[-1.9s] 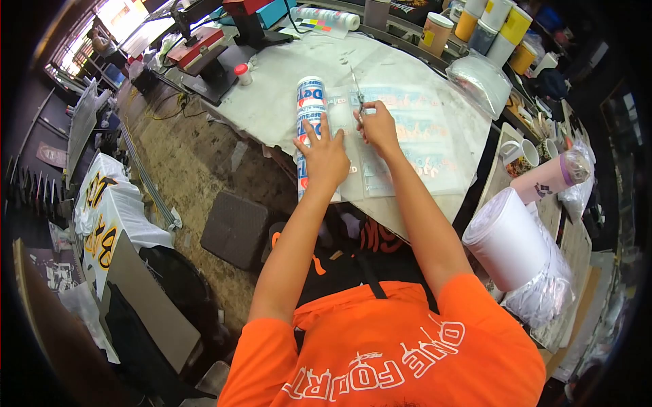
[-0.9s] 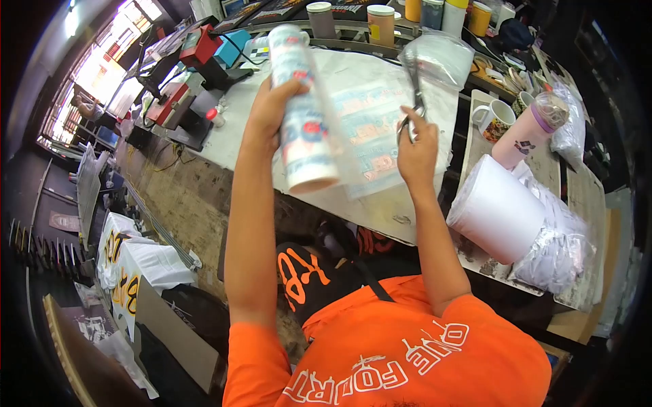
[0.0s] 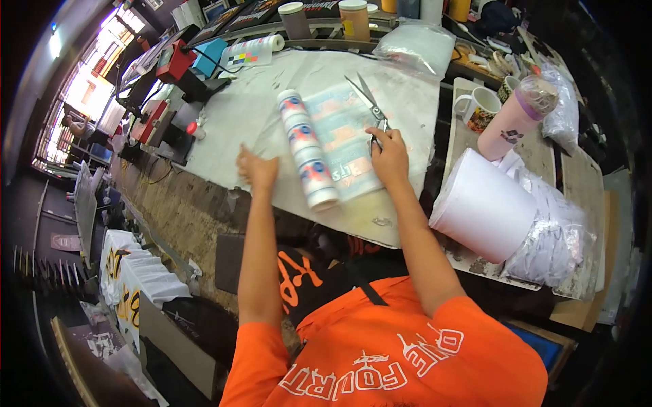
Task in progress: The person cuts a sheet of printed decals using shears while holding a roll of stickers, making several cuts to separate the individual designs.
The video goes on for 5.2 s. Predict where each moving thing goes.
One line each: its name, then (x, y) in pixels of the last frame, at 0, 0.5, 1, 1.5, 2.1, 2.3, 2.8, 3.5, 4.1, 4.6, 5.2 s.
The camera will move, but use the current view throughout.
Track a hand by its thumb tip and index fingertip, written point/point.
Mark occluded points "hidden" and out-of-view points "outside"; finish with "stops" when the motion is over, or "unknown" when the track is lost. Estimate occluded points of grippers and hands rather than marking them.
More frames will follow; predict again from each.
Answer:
roll of printed decal film: (308, 149) (244, 179) stops
large metal shears: (376, 112) (367, 114) (341, 251) (328, 246) (323, 231) (323, 229) (324, 229) (313, 213) (308, 198) (304, 185) (300, 174)
left hand: (280, 155)/(240, 144) (262, 187)/(239, 153) (258, 192)/(239, 155) (262, 196)/(234, 161) (264, 196)/(237, 158) (266, 196)/(239, 158) (266, 196)/(240, 158) (266, 196)/(240, 158) (266, 195)/(240, 159) (266, 195)/(240, 159) (267, 197)/(247, 163)
right hand: (374, 142)/(370, 130) (366, 145)/(362, 128) (349, 284)/(347, 268) (335, 275)/(331, 261) (329, 255)/(325, 242) (329, 253)/(327, 240) (326, 252)/(326, 241) (311, 230)/(317, 220) unknown

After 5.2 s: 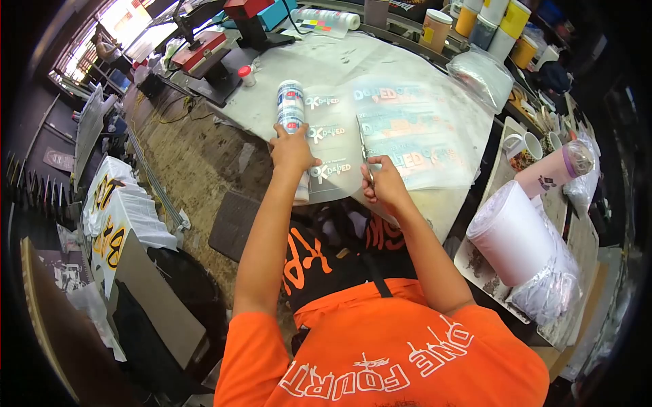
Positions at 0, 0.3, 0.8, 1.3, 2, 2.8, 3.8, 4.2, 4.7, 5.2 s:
large metal shears: (364, 153) (363, 142) (362, 134) (360, 129) (356, 110) (381, 253) (368, 218) (366, 214) (364, 210) (360, 196)
right hand: (360, 161)/(367, 160) (358, 147)/(365, 149) (356, 140)/(364, 142) (356, 133)/(362, 135) (351, 111)/(358, 114) (384, 281)/(387, 270) (370, 242)/(370, 231) (365, 237)/(367, 226) (363, 233)/(366, 222) (356, 214)/(362, 206)

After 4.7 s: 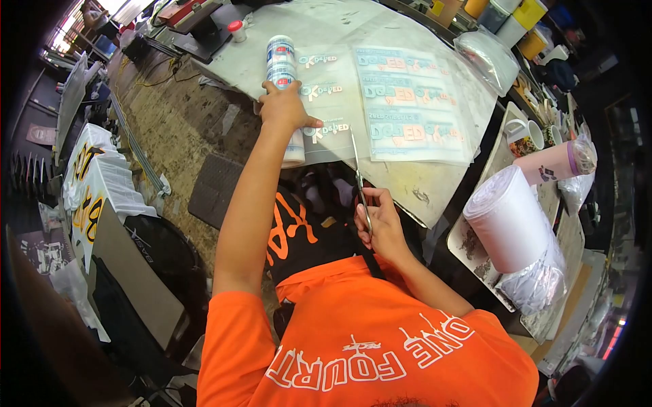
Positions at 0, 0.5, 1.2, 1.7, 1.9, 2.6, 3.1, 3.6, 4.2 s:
large metal shears: (359, 178) (355, 162) (354, 154) (352, 141) (351, 137) (348, 118) (348, 111) (348, 101) (343, 79)
right hand: (357, 203)/(360, 192) (351, 181)/(357, 173) (349, 171)/(356, 166) (345, 155)/(353, 150) (345, 150)/(354, 146) (342, 128)/(351, 124) (342, 120)/(352, 118) (341, 106)/(351, 106) (338, 81)/(346, 83)

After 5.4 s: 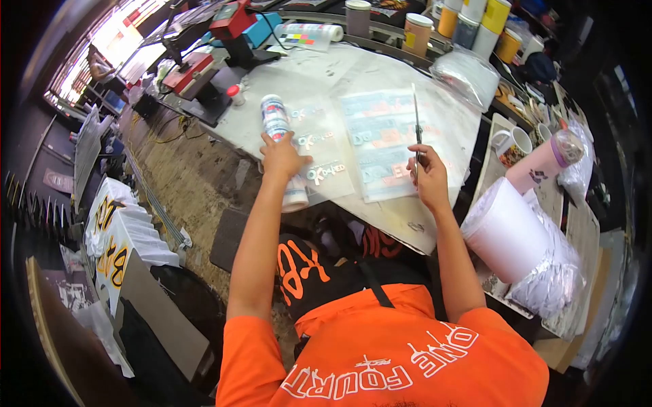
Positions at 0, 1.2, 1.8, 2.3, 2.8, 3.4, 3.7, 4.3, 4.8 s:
roll of printed decal film: (283, 152) (297, 142) (297, 142) (297, 142) (286, 141) (381, 63) (375, 117) (319, 142) (301, 152)
large metal shears: (418, 133) (386, 140) (401, 147) (399, 150) (402, 152) (470, 165) (476, 170) (419, 142) (424, 142)
narrow clear film offcut: (343, 148) (351, 154) (349, 156) (161, 155) hidden hidden hidden hidden hidden
left hand: (309, 159)/(290, 131) (355, 190)/(363, 169) (354, 173)/(355, 168) (157, 154)/(156, 156) (294, 161)/(277, 141) (390, 83)/(386, 71) (388, 128)/(374, 119) (297, 144)/(268, 128) (317, 166)/(279, 142)
right hand: (407, 160)/(407, 148) (386, 173)/(379, 166) (391, 181)/(386, 175) (389, 182)/(386, 174) (386, 180)/(386, 170) (439, 186)/(445, 176) (444, 196)/(452, 184) (410, 171)/(407, 160) (412, 171)/(411, 160)

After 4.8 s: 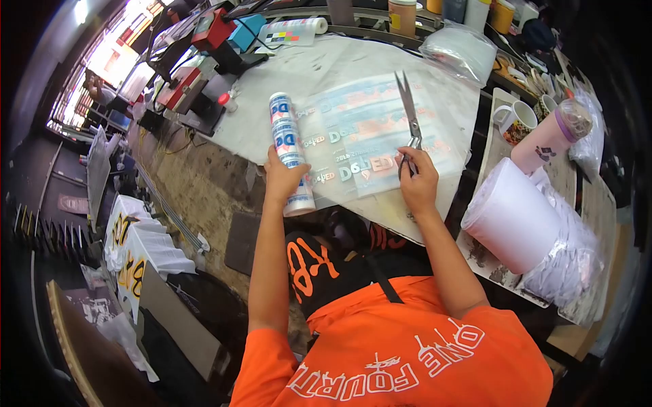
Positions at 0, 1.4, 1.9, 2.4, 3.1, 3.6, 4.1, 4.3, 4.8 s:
large metal shears: (414, 128) (364, 243) (354, 229) (349, 221) (346, 220) (348, 219) (345, 209) (346, 211) (340, 192)
left hand: (308, 165)/(270, 145) (305, 152)/(277, 127) (314, 154)/(282, 128) (316, 151)/(311, 130) stops
right hand: (404, 160)/(402, 148) (370, 273)/(365, 257) (358, 257)/(355, 242) (348, 248)/(346, 232) (349, 247)/(346, 231) (351, 249)/(347, 231) (348, 234)/(349, 219) (345, 235)/(348, 222) (342, 208)/(350, 202)

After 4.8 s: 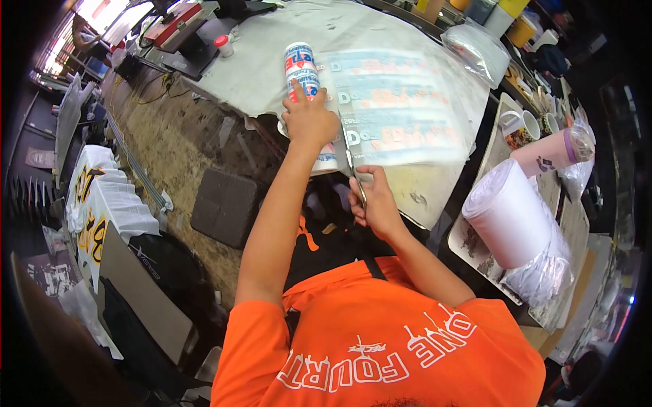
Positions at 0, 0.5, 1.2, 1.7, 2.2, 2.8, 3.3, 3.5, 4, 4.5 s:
large metal shears: (349, 159) (347, 142) (342, 123) (338, 105) (335, 97) (336, 91) (332, 74) (331, 75) (364, 121) (396, 142)
stack of printed decal sheets: (400, 108) (400, 108) (400, 108) (400, 108) (400, 108) (400, 108) (400, 108) (400, 108) (407, 105) (428, 109)
left hand: (327, 113)/(323, 88) (327, 112)/(323, 90) (326, 113)/(322, 90) (329, 113)/(324, 87) (327, 113)/(320, 88) (322, 111)/(321, 86) (325, 112)/(322, 87) (328, 114)/(323, 88) (327, 116)/(320, 86) (327, 117)/(312, 78)
right hand: (351, 176)/(357, 171) (345, 159)/(352, 150) (338, 133)/(344, 127) (335, 112)/(341, 109) (329, 101)/(335, 100) (331, 93)/(337, 93) (331, 80)/(325, 79) (329, 75)/(326, 78) (357, 127)/(360, 122) (393, 155)/(394, 147)

